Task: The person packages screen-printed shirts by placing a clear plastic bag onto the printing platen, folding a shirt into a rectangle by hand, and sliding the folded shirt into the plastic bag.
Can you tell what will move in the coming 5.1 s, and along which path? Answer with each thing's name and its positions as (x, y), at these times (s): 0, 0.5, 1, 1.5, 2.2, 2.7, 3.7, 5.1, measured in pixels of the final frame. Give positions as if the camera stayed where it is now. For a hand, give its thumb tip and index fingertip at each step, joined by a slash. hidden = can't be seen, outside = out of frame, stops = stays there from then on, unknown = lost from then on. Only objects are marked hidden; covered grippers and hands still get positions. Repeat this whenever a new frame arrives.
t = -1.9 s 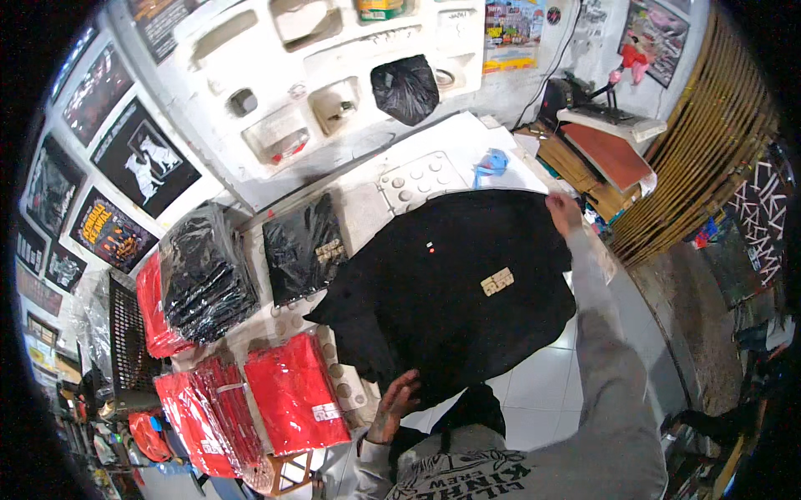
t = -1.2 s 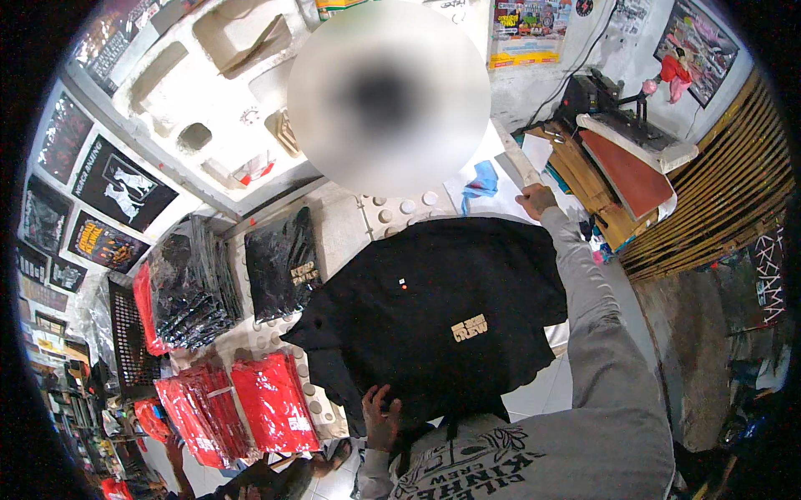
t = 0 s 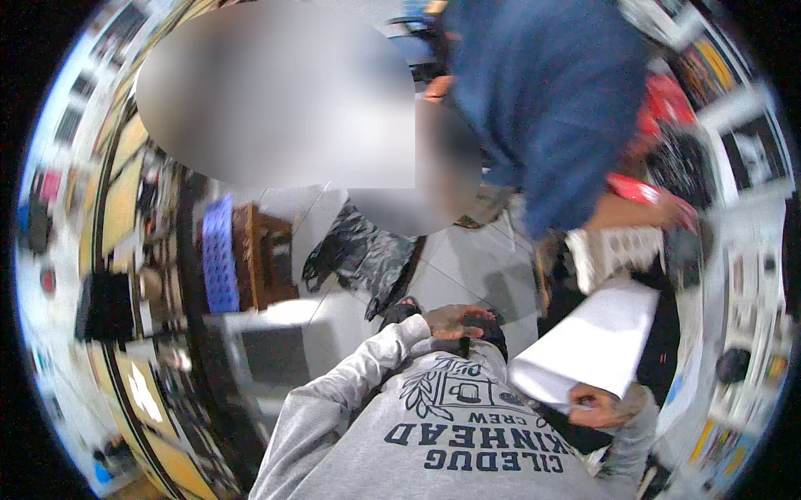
large white paper sheet: (595, 344) (259, 185) (199, 118) (145, 152) (105, 158) (127, 146) stops
left hand: (485, 335)/(491, 315) (320, 191)/(359, 188) (206, 176)/(223, 158) (156, 220)/(162, 223) (99, 204)/(102, 208) (119, 150)/(112, 160) (134, 139)/(125, 150) unknown
right hand: (576, 412)/(579, 405) (312, 208)/(324, 217) (227, 52)/(234, 57) (175, 82)/(176, 88) (110, 126)/(110, 127) (153, 114)/(156, 107) (152, 107)/(155, 104) (153, 59)/(149, 58)

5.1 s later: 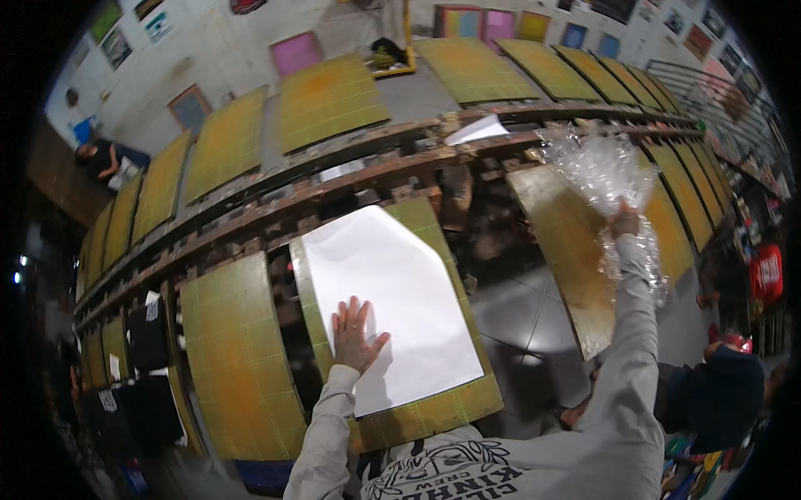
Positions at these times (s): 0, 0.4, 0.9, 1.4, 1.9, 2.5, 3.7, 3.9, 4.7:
large white paper sheet: (390, 309) (390, 309) (390, 309) (390, 309) (390, 309) (390, 309) (390, 309) (390, 309) (396, 338)
pile of clear plastic bags: (603, 187) (375, 94) (289, 169) (202, 208) (172, 245) (254, 196) (310, 161) stops
single clear plastic bag: hidden hidden hidden hidden (189, 310) (323, 321) (402, 346) (434, 358) (544, 380)
right hand: (608, 215)/(613, 195) (400, 132)/(376, 108) (298, 197)/(314, 160) (238, 205)/(222, 196) (226, 350)/(207, 335) (379, 445)/(367, 433) (482, 419)/(476, 409) (503, 425)/(499, 415) (588, 451)/(597, 437)

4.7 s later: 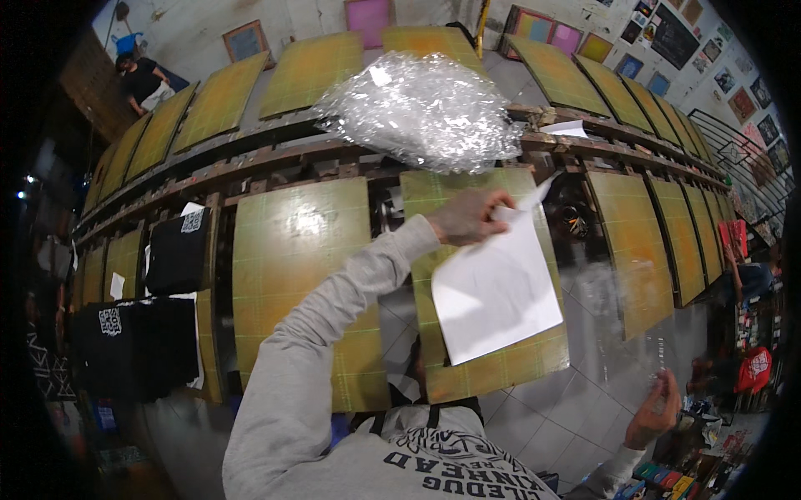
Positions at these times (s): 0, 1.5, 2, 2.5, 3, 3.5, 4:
large white paper sheet: (497, 285) (354, 301) (354, 301) (354, 301) (354, 301) (354, 301) (364, 287)
single clear plastic bag: (632, 325) (329, 306) (310, 305) (327, 298) (323, 313) (247, 333) (227, 440)
left hand: (499, 225)/(500, 203) (278, 307)/(284, 301) (295, 351)/(294, 347) (299, 351)/(309, 349) (277, 340)/(288, 331) (234, 360)/(228, 352) (201, 490)/(193, 480)
right hand: (661, 385)/(669, 371) (323, 374)/(311, 359) (348, 351)/(341, 333) (327, 349)/(330, 334) (309, 361)/(296, 337) (344, 331)/(350, 304) (387, 253)/(395, 219)

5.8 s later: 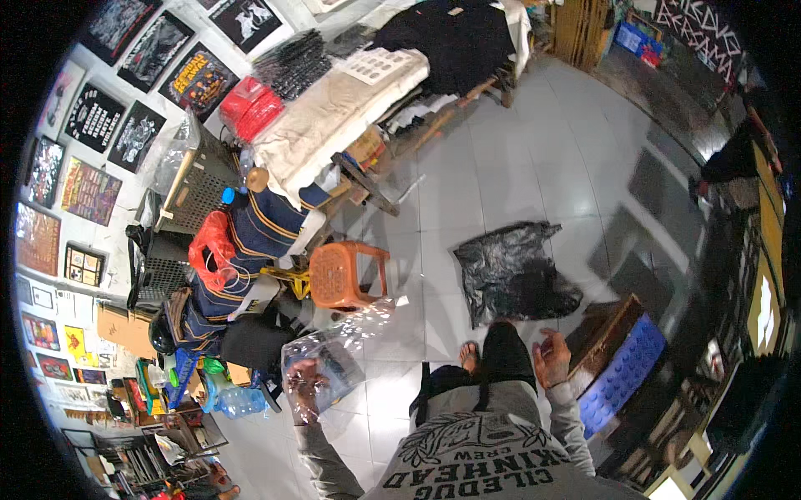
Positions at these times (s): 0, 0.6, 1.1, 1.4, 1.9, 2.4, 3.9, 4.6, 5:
large white paper sheet: hidden outside outside outside (423, 11) outside (191, 259) outside outside
single clear plastic bag: (335, 356) (349, 232) (397, 222) (437, 178) (482, 131) (517, 126) (551, 280) (541, 322) (542, 368)
left hand: (297, 375)/(302, 365) (323, 254)/(328, 256) (411, 183)/(419, 185) (418, 156)/(426, 157) (472, 130)/(480, 128) (517, 125)/(522, 120) (564, 264)/(563, 268) (544, 333)/(545, 331) (543, 378)/(541, 369)
right hand: (541, 345)/(549, 334) (538, 178)/(538, 179) (490, 17)/(489, 17) outside (424, 5)/(430, 2) outside (213, 285)/(208, 301) outside outside

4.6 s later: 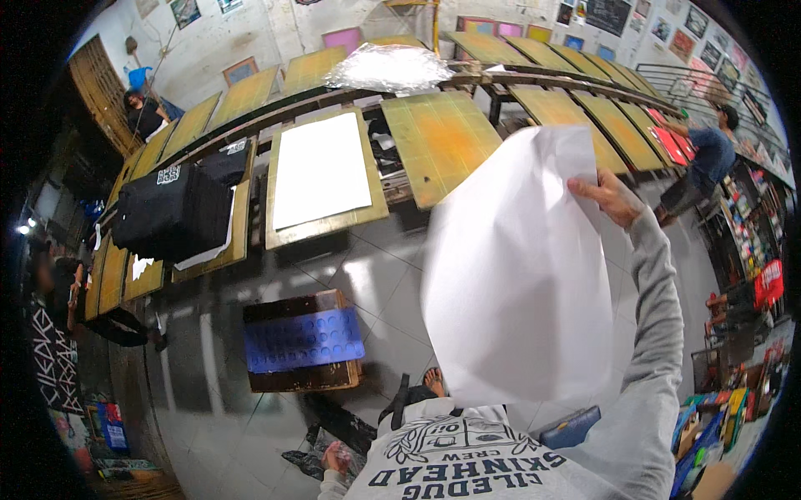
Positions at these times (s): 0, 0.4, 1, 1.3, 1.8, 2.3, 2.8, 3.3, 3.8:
large white paper sheet: (519, 269) (471, 165) (458, 158) (448, 136) stops
single clear plastic bag: (333, 450) (351, 428) (355, 403) (358, 388) (381, 399) (382, 400) (371, 360) (332, 141) (369, 173)
left hand: (335, 441)/(335, 437) (354, 417)/(353, 418) (362, 382)/(360, 391) (354, 388)/(350, 398) (369, 406)/(368, 406) (381, 402)/(379, 403) (331, 342)/(329, 345) (338, 112)/(341, 106) (282, 122)/(276, 121)
right hand: (571, 182)/(568, 182) (484, 120)/(491, 121) (468, 117)/(478, 113) (464, 106)/(474, 90) (431, 201)/(429, 196) (429, 199)/(425, 197) (560, 148)/(559, 134) (411, 104)/(402, 97) (357, 132)/(352, 126)

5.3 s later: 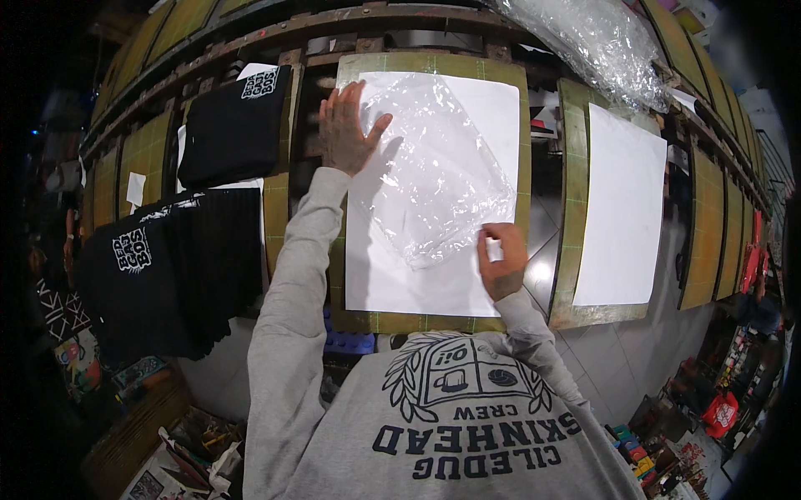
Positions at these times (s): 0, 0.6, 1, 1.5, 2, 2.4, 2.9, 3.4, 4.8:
single clear plastic bag: (432, 169) (440, 169) (440, 165) (443, 156) stops
folded black printed T-shirt: (233, 127) (233, 127) (233, 127) (232, 131) (237, 123) (242, 125) (327, 131) (427, 131) (413, 160)
left hand: (394, 120)/(367, 85) (406, 142)/(385, 108) (404, 139)/(387, 107) (380, 155)/(377, 146) (310, 143)/(326, 127) (295, 134)/(310, 115) (274, 183)/(296, 158) (355, 149)/(349, 133) (389, 166)/(368, 121)
right hand: (483, 237)/(486, 227) (421, 291)/(419, 277) (403, 282)/(399, 276) (258, 114)/(288, 101) (246, 97)/(255, 107) (258, 97)/(280, 103) (349, 116)/(359, 92) (511, 135)/(505, 130) (438, 155)/(436, 133)

